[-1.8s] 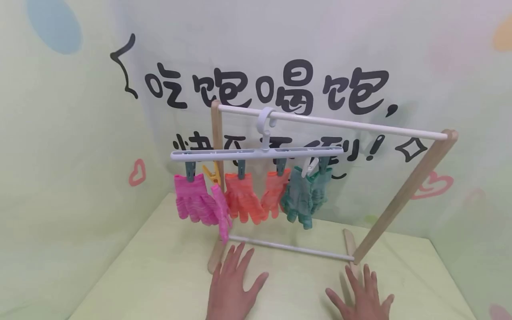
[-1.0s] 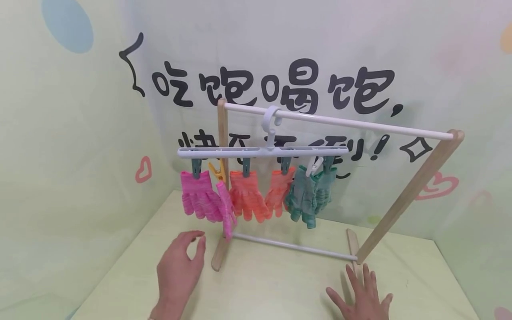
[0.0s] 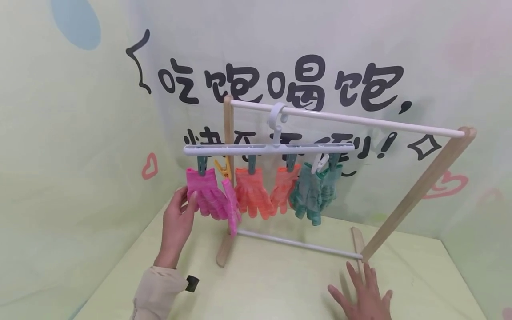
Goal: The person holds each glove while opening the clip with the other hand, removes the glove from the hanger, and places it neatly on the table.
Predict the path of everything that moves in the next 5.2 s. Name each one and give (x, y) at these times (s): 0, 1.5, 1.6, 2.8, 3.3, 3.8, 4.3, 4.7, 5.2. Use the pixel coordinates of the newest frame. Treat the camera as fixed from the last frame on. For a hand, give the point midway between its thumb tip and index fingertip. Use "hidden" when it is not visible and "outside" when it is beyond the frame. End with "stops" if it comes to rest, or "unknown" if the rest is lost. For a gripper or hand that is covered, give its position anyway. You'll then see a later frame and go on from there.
pink knit glove: (206, 194) (211, 205) (211, 204) (207, 206) (206, 210) (203, 213) (203, 217) (202, 220) (202, 233)
left hand: (188, 188) (200, 206) (200, 206) (198, 211) (199, 213) (201, 218) (201, 222) (200, 224) (193, 231)
right hand: (331, 275) (275, 250) (269, 249) (209, 220) (208, 207) (204, 195) (200, 182) (198, 183) (195, 183)

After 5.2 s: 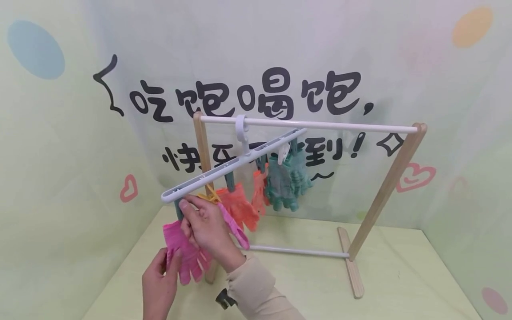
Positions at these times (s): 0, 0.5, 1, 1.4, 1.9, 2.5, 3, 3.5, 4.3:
pink knit glove: (184, 249) (174, 268) (164, 278) (159, 278) (161, 279) (157, 271) (155, 270) stops
left hand: (175, 248) (163, 259) (152, 263) (142, 268) (146, 273) (162, 278) stops
right hand: (171, 200) (166, 207) (162, 213) (163, 221) (167, 225) (185, 221) (241, 214) (322, 218) (354, 233)

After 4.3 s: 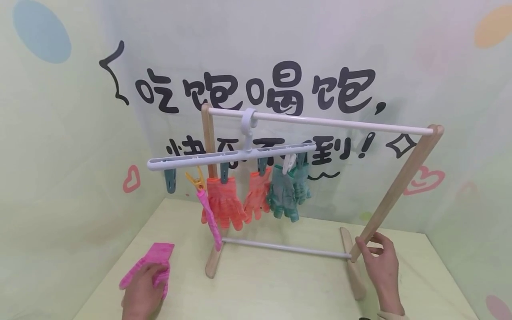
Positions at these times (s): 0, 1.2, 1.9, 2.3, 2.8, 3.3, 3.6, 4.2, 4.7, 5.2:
left hand: (160, 272) (160, 272) (160, 271) (157, 266) (158, 264) (182, 239) (193, 225) (205, 208) (206, 205) (204, 213)

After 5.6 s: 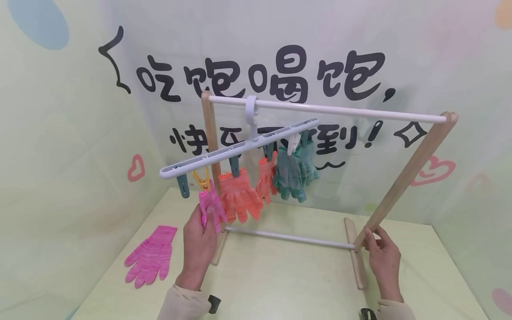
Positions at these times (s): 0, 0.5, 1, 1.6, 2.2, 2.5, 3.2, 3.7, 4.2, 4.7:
pink knit glove: (211, 209) (211, 211) (213, 210) (212, 212) (211, 213) (211, 213) (211, 218) (214, 221) (216, 225) (202, 234)
left hand: (207, 206) (206, 207) (207, 209) (207, 209) (206, 212) (205, 209) (207, 212) (207, 216) (206, 218) (191, 230)
right hand: (360, 225) (366, 228) (332, 215) (268, 205) (231, 193) (218, 187) (199, 182) stops

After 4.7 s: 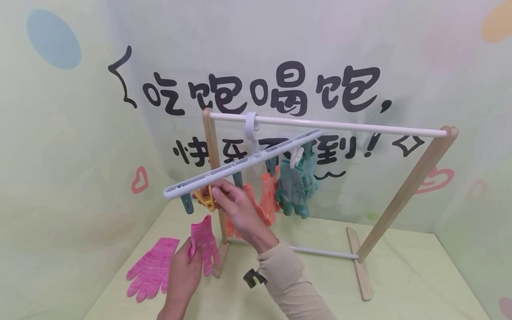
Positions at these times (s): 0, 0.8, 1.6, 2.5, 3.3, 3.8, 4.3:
pink knit glove: (205, 244) (200, 267) (200, 277) stops
left hand: (194, 239) (189, 252) (188, 260) (196, 270) stops
right hand: (200, 190) (220, 202) (264, 211) (349, 217) (371, 226) (367, 228) (366, 229)

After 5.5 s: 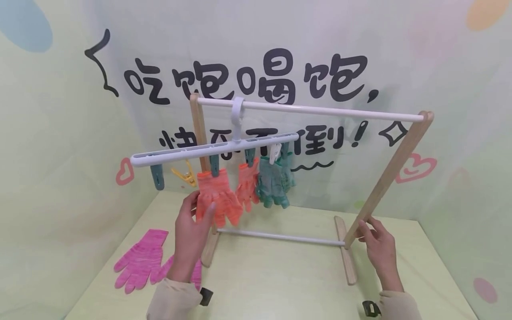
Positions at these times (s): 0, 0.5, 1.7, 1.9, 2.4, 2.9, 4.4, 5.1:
orange knit glove: (218, 199) (222, 204) (223, 207) (222, 207) (222, 209) (222, 209) (227, 224) (246, 272)
left hand: (201, 196) (208, 202) (209, 207) (209, 209) (208, 210) (209, 210) (217, 226) (235, 266)
right hand: (353, 218) (353, 218) (353, 219) (355, 223) (304, 221) (253, 189) (205, 171) (209, 174)

